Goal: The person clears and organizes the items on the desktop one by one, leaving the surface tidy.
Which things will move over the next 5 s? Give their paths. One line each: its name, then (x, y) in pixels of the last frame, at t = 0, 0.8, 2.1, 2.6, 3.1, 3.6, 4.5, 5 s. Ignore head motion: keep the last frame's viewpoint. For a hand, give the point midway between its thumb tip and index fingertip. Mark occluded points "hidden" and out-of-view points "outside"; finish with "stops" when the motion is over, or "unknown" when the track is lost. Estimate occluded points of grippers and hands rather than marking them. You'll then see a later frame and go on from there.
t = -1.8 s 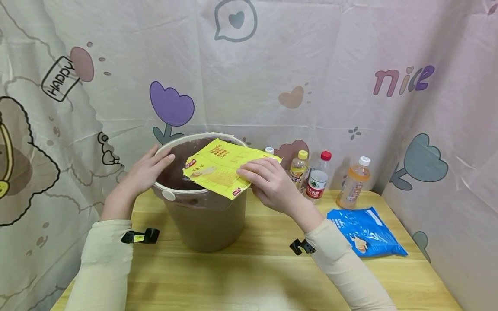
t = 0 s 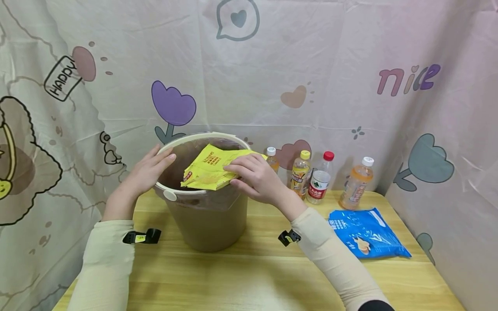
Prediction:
right hand: (222, 176) (219, 175) (230, 177) (245, 182) (259, 195) (274, 206) (316, 219) unknown

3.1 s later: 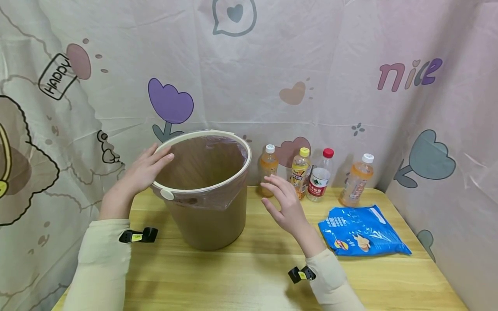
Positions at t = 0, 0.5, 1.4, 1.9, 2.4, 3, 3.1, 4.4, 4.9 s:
blue chip bag: (366, 231) (366, 231) (366, 231) (366, 231) (368, 230) (370, 230) (371, 230) (364, 223) (351, 222)
right hand: (257, 193) (273, 204) (316, 217) unknown

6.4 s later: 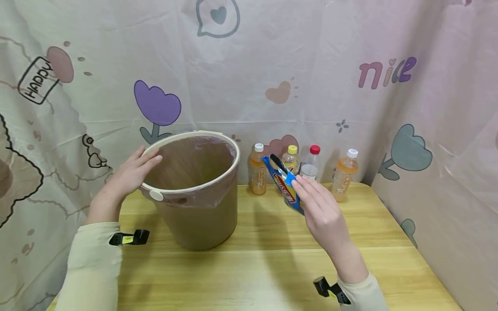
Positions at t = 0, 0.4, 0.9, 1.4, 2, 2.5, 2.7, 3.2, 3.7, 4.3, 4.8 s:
blue chip bag: (286, 185) (280, 165) (266, 151) (236, 150) (223, 165) (214, 166) (216, 166) (203, 169) (196, 170) (199, 172) hidden
right hand: (293, 190) (290, 173) (276, 165) (243, 174) (226, 194) (231, 187) (230, 180) (228, 168) (225, 168) (217, 180) (218, 181)

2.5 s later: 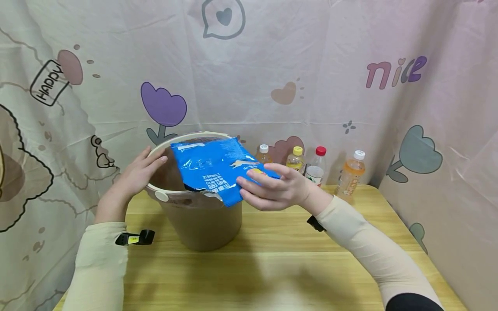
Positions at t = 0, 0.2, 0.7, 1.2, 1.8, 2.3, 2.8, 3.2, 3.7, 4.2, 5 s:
blue chip bag: (219, 168) (220, 167) (208, 170) (201, 171) (204, 174) hidden hidden hidden hidden hidden hidden
right hand: (235, 189) (234, 181) (233, 170) (230, 170) (221, 182) (223, 182) (235, 181) (257, 184) (296, 181) (325, 174) (355, 160)

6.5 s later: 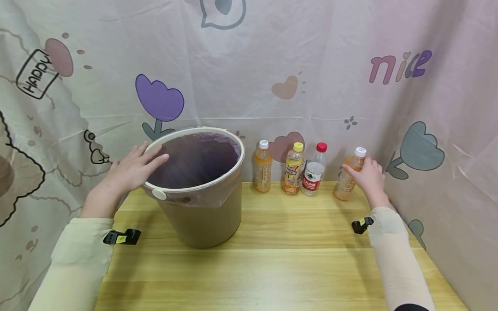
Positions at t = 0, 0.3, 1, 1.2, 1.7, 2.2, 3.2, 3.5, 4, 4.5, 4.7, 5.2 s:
orange-label bottle with white cap: (349, 175) (348, 176) (347, 182) (348, 185) (346, 188) (338, 193) (326, 191) (319, 190) (311, 188) (300, 182) (295, 177) (288, 168)
right hand: (352, 161) (350, 165) (348, 175) (348, 179) (344, 186) (336, 189) (321, 190) (315, 188) (307, 185) (296, 178) (291, 175) (284, 171)

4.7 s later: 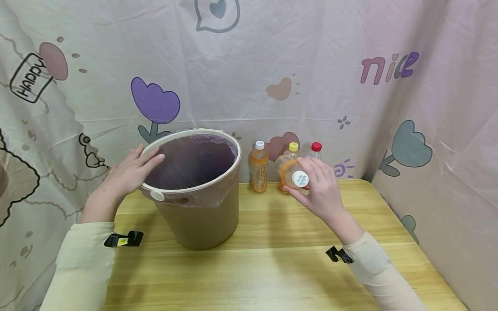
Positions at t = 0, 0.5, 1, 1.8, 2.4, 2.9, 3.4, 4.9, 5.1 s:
orange-label bottle with white cap: (291, 173) (285, 165) (278, 158) (261, 157) (245, 159) (235, 154) (226, 153) (196, 183) (196, 183)
right hand: (287, 174) (280, 170) (275, 167) (261, 167) (246, 169) (238, 166) (228, 164) (214, 169) (216, 170)

